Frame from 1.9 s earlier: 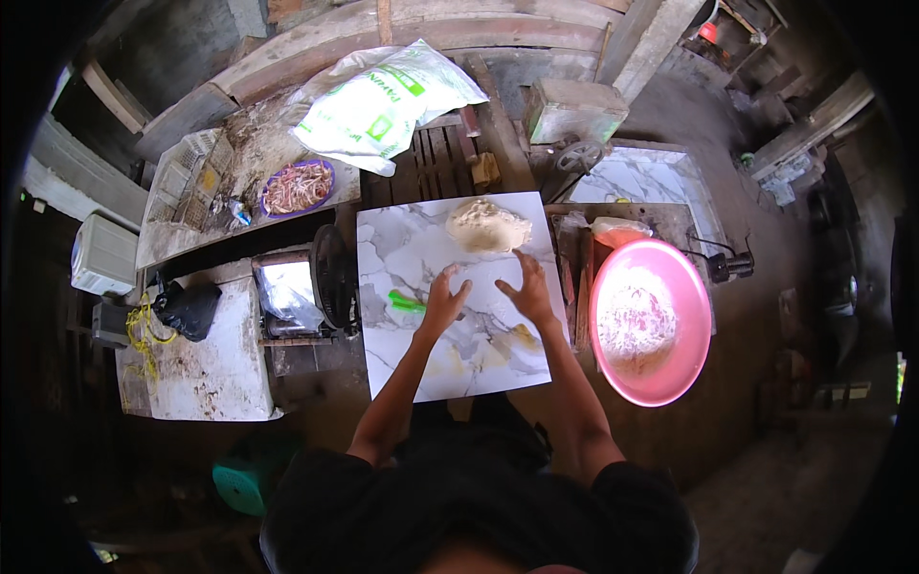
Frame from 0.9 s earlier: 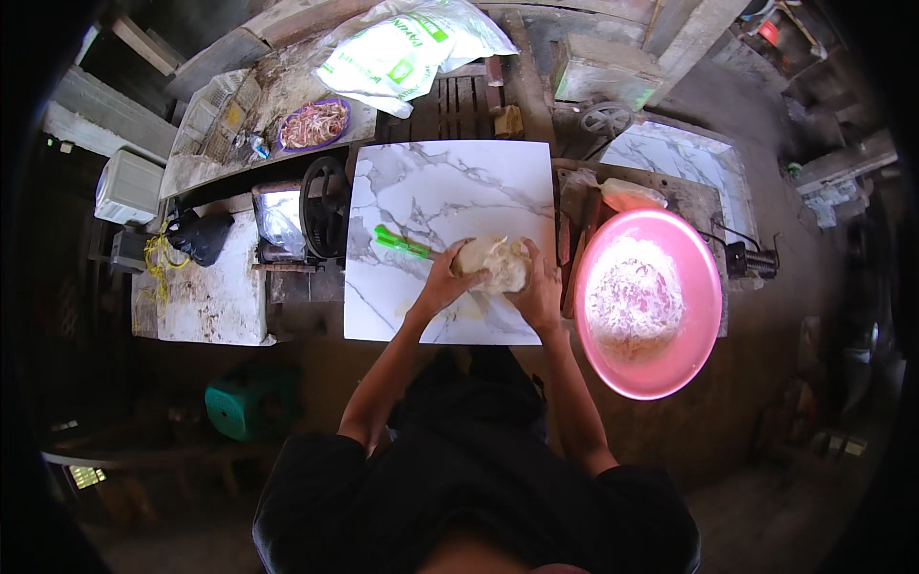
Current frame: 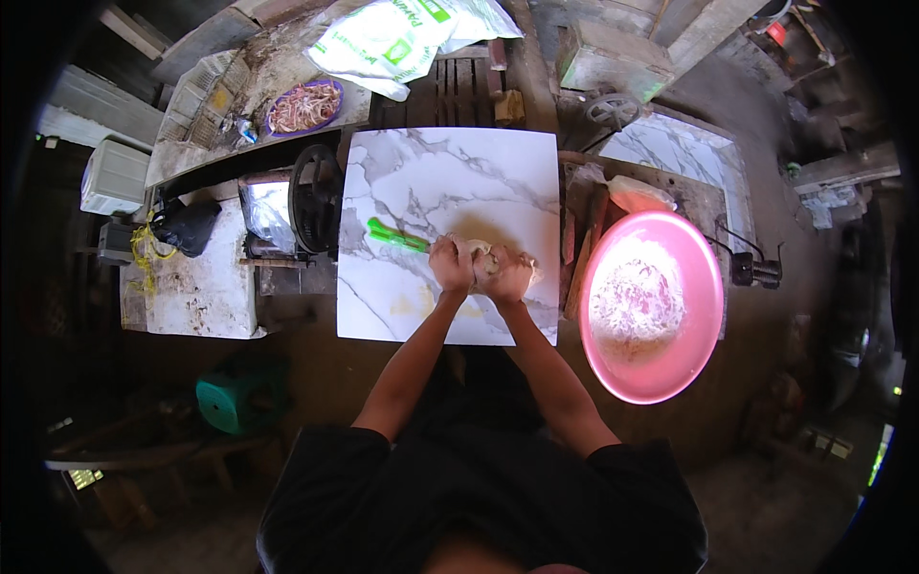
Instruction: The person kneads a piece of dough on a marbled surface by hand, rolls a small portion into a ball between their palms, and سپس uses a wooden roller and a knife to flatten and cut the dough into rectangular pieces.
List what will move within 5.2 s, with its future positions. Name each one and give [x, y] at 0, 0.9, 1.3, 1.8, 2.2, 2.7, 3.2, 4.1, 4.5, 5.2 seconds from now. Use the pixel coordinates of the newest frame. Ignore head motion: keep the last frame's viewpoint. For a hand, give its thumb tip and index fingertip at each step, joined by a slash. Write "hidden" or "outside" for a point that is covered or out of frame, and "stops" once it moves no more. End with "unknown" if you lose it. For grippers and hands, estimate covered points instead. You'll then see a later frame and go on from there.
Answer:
large lump of dough: [485, 264] [488, 273] [482, 270] [447, 283] [417, 298] [414, 274] [420, 280] [444, 243] [409, 265] [410, 269]
left hand: [459, 240]/[459, 250] [475, 281]/[470, 263] [475, 273]/[470, 272] [434, 263]/[439, 259] [455, 277]/[446, 258] [432, 263]/[430, 262] [440, 251]/[437, 252] [438, 234]/[438, 232] [416, 242]/[416, 237] [438, 261]/[432, 268]
right hand: [480, 259]/[491, 263] [487, 288]/[498, 268] [494, 277]/[499, 274] [449, 274]/[458, 273] [467, 272]/[474, 258] [463, 268]/[468, 264] [471, 258]/[480, 254] [462, 241]/[464, 229] [442, 251]/[443, 237] [452, 271]/[460, 265]

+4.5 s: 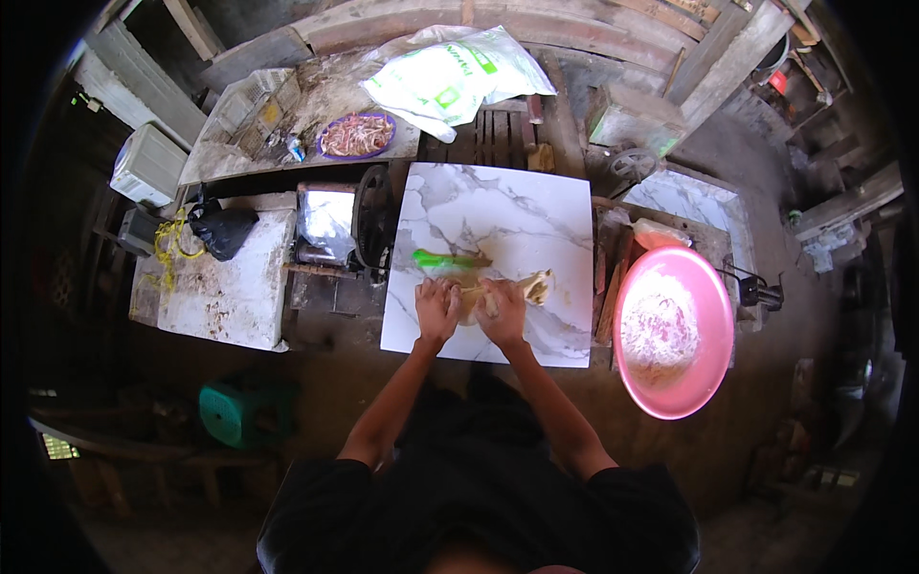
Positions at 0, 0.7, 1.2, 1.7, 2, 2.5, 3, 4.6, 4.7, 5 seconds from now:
large lump of dough: [480, 297] [491, 329] [496, 303] [547, 313] [513, 292] [511, 321] [522, 277] [517, 282] [518, 283] [532, 246]
left hand: [457, 295]/[457, 291] [476, 316]/[469, 322] [494, 264]/[488, 279] [528, 284]/[539, 291] [495, 288]/[496, 292] [502, 309]/[496, 310] [509, 263]/[514, 262] [505, 245]/[500, 248] [504, 243]/[500, 248] [520, 219]/[523, 232]
right hand: [481, 306]/[484, 292] [488, 326]/[496, 321] [522, 289]/[519, 294] [590, 308]/[579, 312] [509, 293]/[517, 283] [524, 313]/[521, 311] [541, 290]/[539, 285] [503, 291]/[514, 248] [503, 292]/[514, 249] [523, 268]/[533, 239]

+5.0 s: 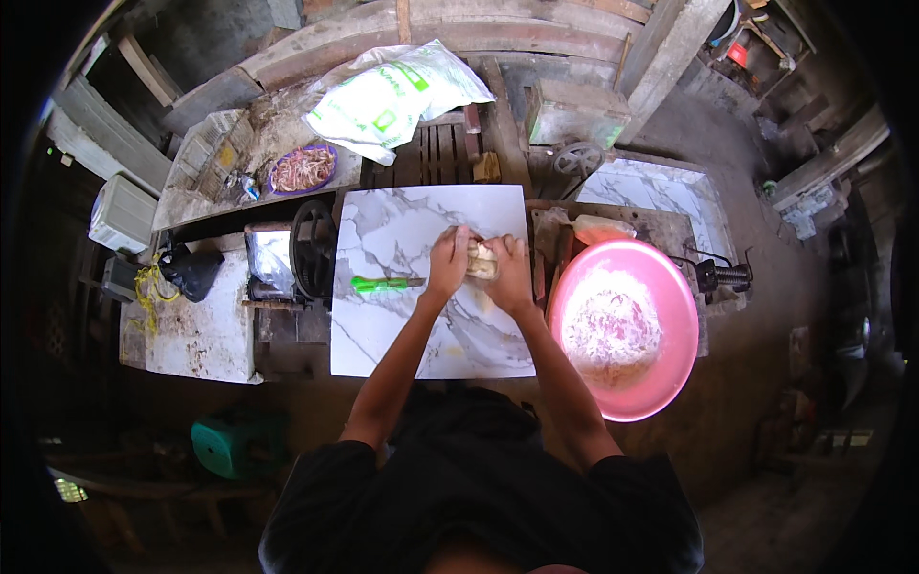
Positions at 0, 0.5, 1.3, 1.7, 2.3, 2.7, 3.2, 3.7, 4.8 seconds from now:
large lump of dough: [481, 261] [482, 294] [474, 306] [480, 285] [481, 294] [472, 279] [489, 290] [479, 267] [467, 257]
left hand: [465, 235]/[471, 247] [476, 302]/[470, 283] [482, 268]/[474, 287] [448, 282]/[459, 283] [442, 278]/[457, 287] [476, 320]/[460, 281] [498, 329]/[481, 293] [490, 314]/[474, 267] [478, 306]/[463, 263]
right hand: [475, 284]/[481, 253] [479, 329]/[493, 296] [492, 293]/[496, 295] [460, 310]/[470, 285] [470, 297]/[476, 303] [472, 302]/[480, 275] [484, 305]/[497, 293] [478, 277]/[489, 270] [468, 291]/[464, 277]

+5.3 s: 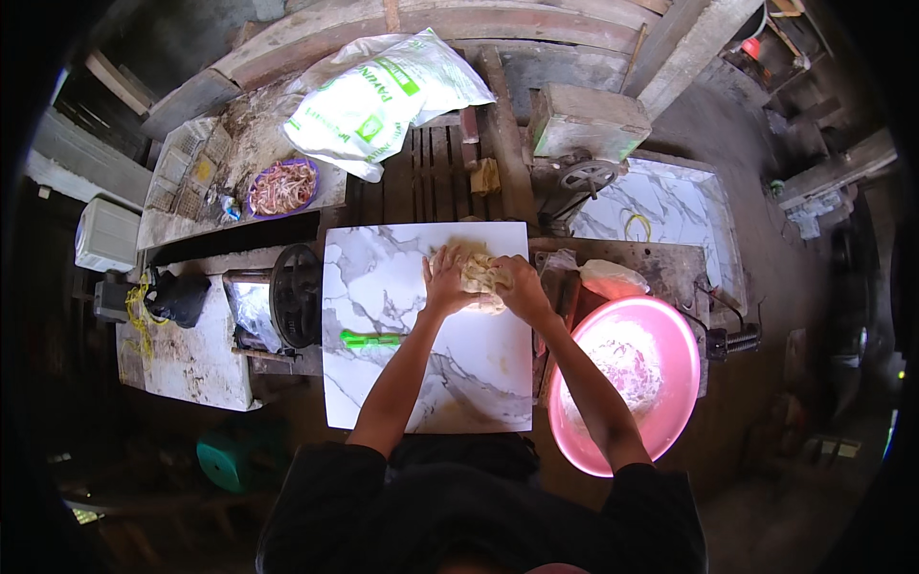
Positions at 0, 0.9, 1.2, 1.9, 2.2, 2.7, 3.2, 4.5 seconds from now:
small dough ball: hidden hidden [494, 266] [469, 278] [426, 289] [416, 296] hidden hidden
left hand: [490, 305]/[466, 254] [483, 296]/[470, 259] [485, 294]/[469, 254] [444, 263]/[460, 254] [404, 272]/[428, 261] [398, 278]/[424, 252] [395, 286]/[436, 266] [412, 286]/[431, 261]
right hand: [497, 288]/[495, 266] [480, 286]/[482, 263] [485, 283]/[492, 257] [469, 295]/[472, 272] [429, 312]/[440, 266] [413, 305]/[416, 281] [418, 295]/[419, 274] [394, 328]/[419, 252]

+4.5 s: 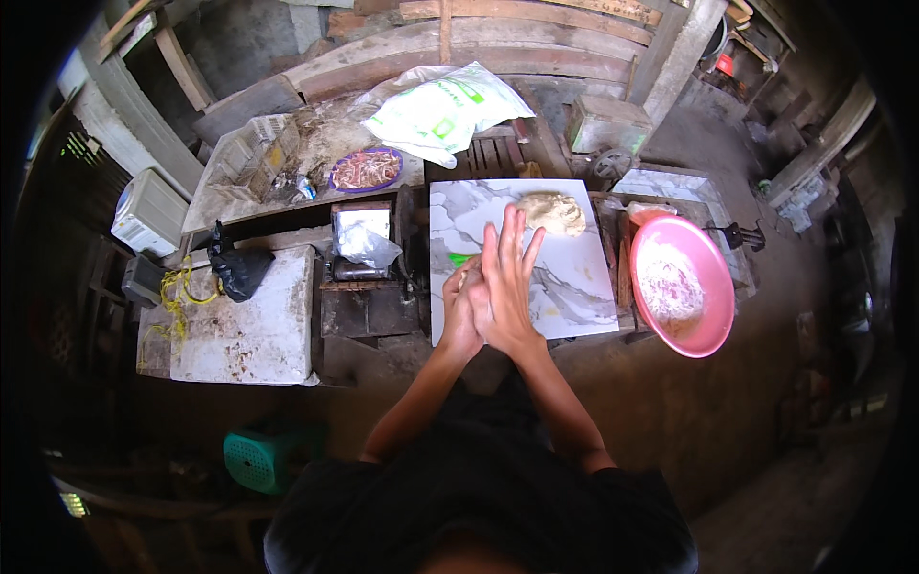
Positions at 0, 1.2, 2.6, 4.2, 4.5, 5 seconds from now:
small dough ball: hidden hidden [452, 299] [478, 279] stops
left hand: [475, 272]/[488, 253] [416, 255]/[453, 218] [423, 256]/[454, 216] [447, 263]/[479, 230] [441, 250]/[471, 217] [429, 276]/[458, 233]
right hand: [474, 289]/[494, 223] [440, 293]/[451, 229] [450, 321]/[446, 271] [469, 280]/[475, 223] [451, 324]/[453, 262] [445, 300]/[439, 247]

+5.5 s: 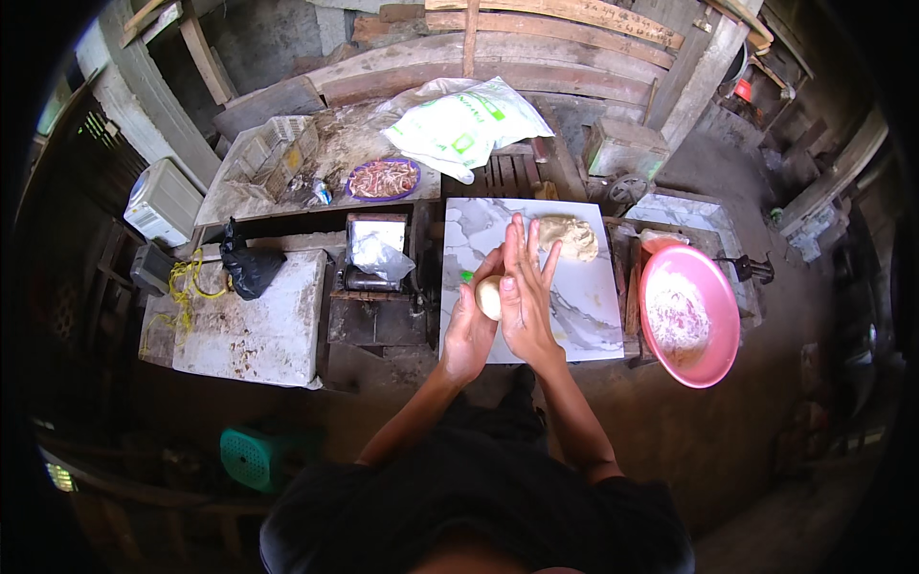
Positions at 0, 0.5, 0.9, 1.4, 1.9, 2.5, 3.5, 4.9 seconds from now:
small dough ball: [490, 297] [464, 306] [491, 313] [493, 305] hidden hidden [463, 323] hidden
left hand: [465, 288]/[497, 259] [444, 272]/[470, 292] [427, 280]/[484, 267] [463, 276]/[504, 265] [466, 283]/[496, 277] [427, 300]/[466, 255] [452, 284]/[478, 246] [447, 312]/[491, 282]
right hand: [503, 285]/[514, 233] [516, 293]/[522, 253] [466, 316]/[476, 293] [524, 294]/[493, 291] [493, 306]/[485, 274] [432, 354]/[420, 296] [470, 329]/[483, 260] [444, 329]/[431, 296]

